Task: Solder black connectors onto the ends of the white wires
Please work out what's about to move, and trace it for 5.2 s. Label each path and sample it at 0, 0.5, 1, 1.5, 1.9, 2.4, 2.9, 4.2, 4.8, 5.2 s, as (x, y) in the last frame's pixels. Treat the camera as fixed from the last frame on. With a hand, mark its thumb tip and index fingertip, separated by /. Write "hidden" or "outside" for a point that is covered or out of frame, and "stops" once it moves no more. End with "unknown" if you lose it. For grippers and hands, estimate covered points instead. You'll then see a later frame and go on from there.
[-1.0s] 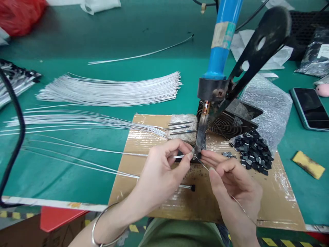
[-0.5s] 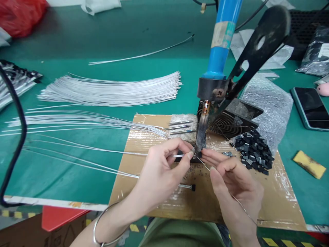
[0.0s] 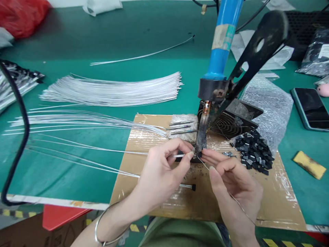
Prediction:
thin solder wire: (233, 198) (232, 198) (230, 198) (230, 198) (230, 198) (229, 198) (228, 197) (225, 200) stops
right hand: (210, 167)/(213, 180) (211, 167)/(214, 180) (210, 167)/(213, 180) (210, 168)/(212, 180) (209, 168)/(212, 180) (208, 168)/(211, 179) (208, 168)/(210, 180) (205, 170)/(207, 178) stops

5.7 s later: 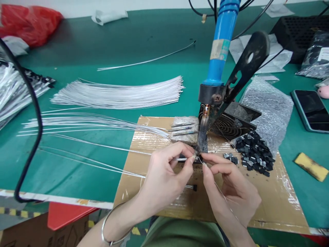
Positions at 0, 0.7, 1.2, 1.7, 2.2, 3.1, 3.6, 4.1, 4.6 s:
thin solder wire: (225, 198) (225, 198) (225, 198) (231, 200) (256, 196) (254, 197) (253, 200) (248, 213) (215, 212)
white wire pair with black connector: (125, 150) (125, 151) (125, 151) (124, 155) (112, 163) (121, 164) stops
white wire pair: hidden hidden hidden hidden hidden hidden (87, 128) (93, 148) (106, 155)
left hand: (192, 157)/(196, 165) (192, 157)/(196, 165) (192, 156)/(196, 164) (189, 162)/(190, 170) (171, 174)/(177, 171) (134, 132)/(140, 133) (138, 133)/(143, 134) (137, 157)/(146, 158) (150, 183)/(164, 180)
right hand: (205, 169)/(206, 176) (204, 169)/(206, 175) (204, 169)/(205, 174) (210, 168)/(212, 177) (236, 170)/(240, 177) (232, 170)/(235, 173) (230, 171)/(233, 174) (224, 177)/(212, 180) (179, 185)/(186, 201)

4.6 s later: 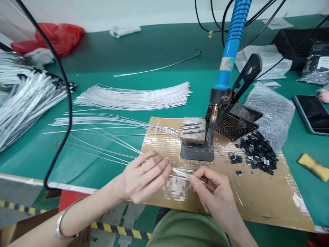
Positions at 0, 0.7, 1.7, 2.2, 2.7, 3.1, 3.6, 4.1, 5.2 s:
thin solder wire: (222, 199) (222, 199) (276, 200) (276, 198) (254, 189) (245, 189) (235, 188) (235, 188) (228, 189)
white wire pair: (129, 146) (130, 150) (132, 153) (133, 152) (135, 148) (137, 149) (143, 147) (144, 147) (144, 143)
small black connector: hidden hidden (239, 171) (243, 167) (222, 165) (216, 168) (202, 168) (202, 167) (206, 158)
left hand: (163, 173)/(175, 171) (181, 174)/(178, 184) (193, 172)/(188, 178) (193, 169)/(187, 176) (193, 166)/(190, 173) (193, 164)/(190, 171) (202, 165)/(198, 172) (203, 164)/(199, 171) (201, 156)/(199, 162)
right hand: (190, 175)/(195, 191) (192, 177)/(196, 191) (240, 172)/(241, 170) (245, 170)/(243, 167) (225, 168)/(224, 167) (216, 164)/(215, 165) (205, 166)/(202, 166) (205, 165)/(202, 166) (213, 168)/(214, 175)

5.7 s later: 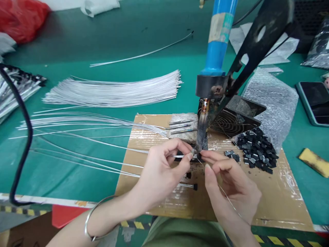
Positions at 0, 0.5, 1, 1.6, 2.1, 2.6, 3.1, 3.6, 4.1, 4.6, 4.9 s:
right hand: (206, 168)/(209, 178) (207, 166)/(211, 177) (208, 166)/(210, 177) (207, 165)/(210, 176) (207, 165)/(209, 174) (205, 166)/(208, 174) (204, 167)/(207, 173) (204, 167)/(207, 172) (203, 168)/(206, 172) stops

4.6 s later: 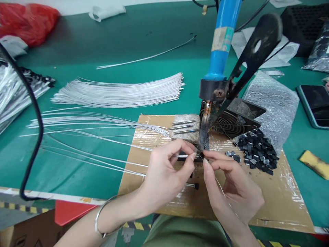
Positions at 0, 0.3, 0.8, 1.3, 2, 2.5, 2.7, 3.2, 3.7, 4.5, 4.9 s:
thin solder wire: (225, 195) (223, 195) (223, 195) (222, 195) (223, 195) (223, 196) (224, 195) (226, 196) (281, 180) (270, 180) (267, 180)
white wire pair: (123, 143) (123, 143) (123, 144) (122, 143) (122, 143) (122, 144) (121, 144) (121, 145) (120, 160) (123, 157) (123, 157)
small black connector: (201, 156) (201, 156) (201, 156) (200, 156) (200, 156) (199, 157) (200, 157) (199, 157) (195, 176) (194, 183) (194, 183)
left hand: (194, 154)/(197, 161) (193, 154)/(196, 161) (193, 154)/(196, 163) (193, 154)/(196, 162) (194, 155)/(197, 162) (193, 155)/(196, 162) (193, 155)/(196, 163) (193, 155)/(195, 161) (184, 169)/(189, 172) (148, 132)/(154, 137) (139, 133)/(149, 133)
right hand: (205, 166)/(207, 170) (204, 166)/(206, 169) (204, 165)/(205, 167) (204, 165)/(205, 166) (204, 165)/(205, 166) (204, 164)/(204, 166) (204, 165)/(204, 166) (204, 165)/(205, 168) (303, 176)/(263, 163) (279, 170)/(254, 168) (270, 168)/(251, 169)

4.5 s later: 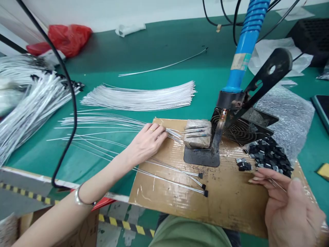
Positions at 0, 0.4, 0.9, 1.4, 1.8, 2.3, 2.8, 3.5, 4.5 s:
thin solder wire: (284, 189) (280, 189) (274, 192) (272, 195) (235, 211) (242, 219) (289, 211) (282, 216) (254, 207)
white wire pair: hidden (125, 127) (123, 135) (122, 136) (132, 153) (135, 161) (138, 158) (139, 156) (141, 154)
small black connector: hidden hidden hidden hidden hidden hidden (248, 167) (242, 168) (216, 178)
left hand: (162, 134)/(166, 139) (154, 134)/(162, 135) (157, 143)/(166, 143) (156, 141)/(166, 140) (165, 186)/(180, 178) (195, 185)/(194, 196) (197, 182)/(195, 190) (199, 175)/(197, 182) (200, 170)/(199, 176)
right hand: (293, 179)/(266, 176) (284, 177)/(263, 177) (277, 178)/(256, 178) (277, 184)/(249, 179) (199, 181)/(197, 192) (208, 184)/(207, 195) (249, 168)/(252, 170) (246, 173)/(243, 170) (217, 177)/(214, 178)

